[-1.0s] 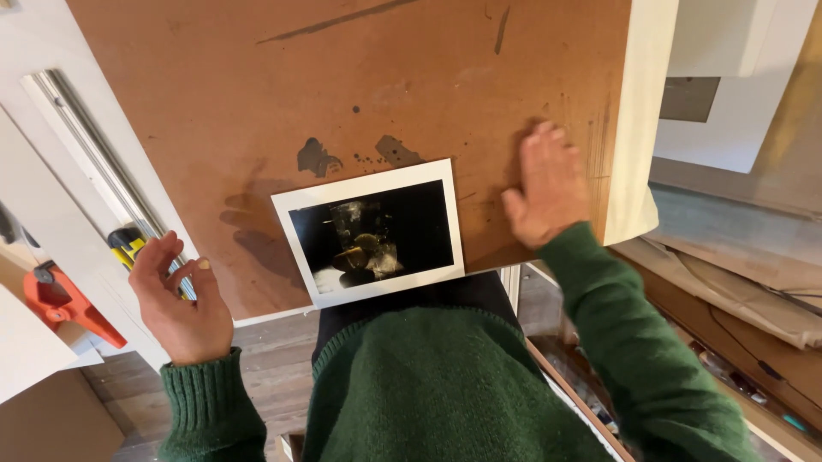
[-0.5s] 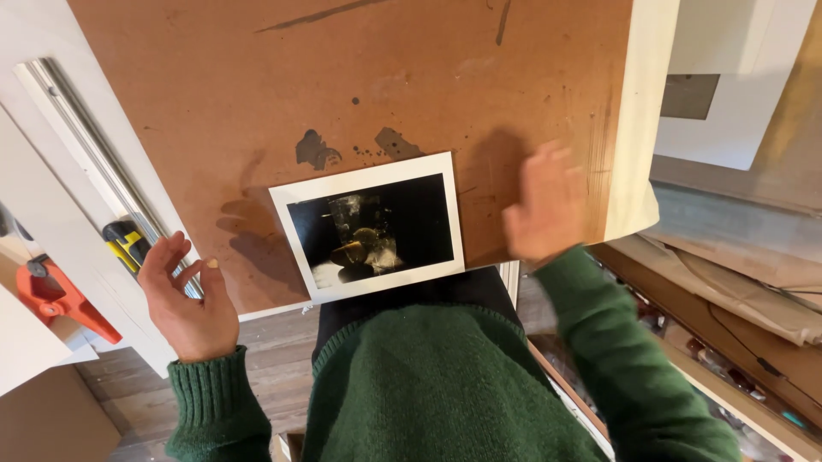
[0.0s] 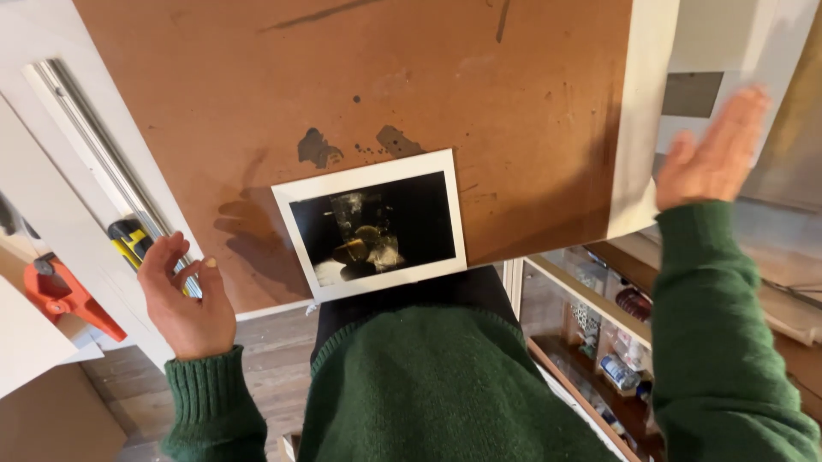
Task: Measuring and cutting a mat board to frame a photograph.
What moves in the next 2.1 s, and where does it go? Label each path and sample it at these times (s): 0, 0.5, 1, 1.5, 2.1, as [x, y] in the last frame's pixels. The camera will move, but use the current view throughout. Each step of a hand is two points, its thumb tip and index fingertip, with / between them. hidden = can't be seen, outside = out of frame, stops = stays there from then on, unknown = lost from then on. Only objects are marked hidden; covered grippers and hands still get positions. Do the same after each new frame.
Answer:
left hand: [206, 261]/[161, 237] [200, 263]/[162, 240] [199, 263]/[164, 246] [201, 268]/[167, 248] [324, 267]/[326, 245]
right hand: [682, 136]/[743, 97] [674, 109]/[748, 72] [583, 218]/[622, 173] [629, 197]/[650, 158] [552, 218]/[515, 218]

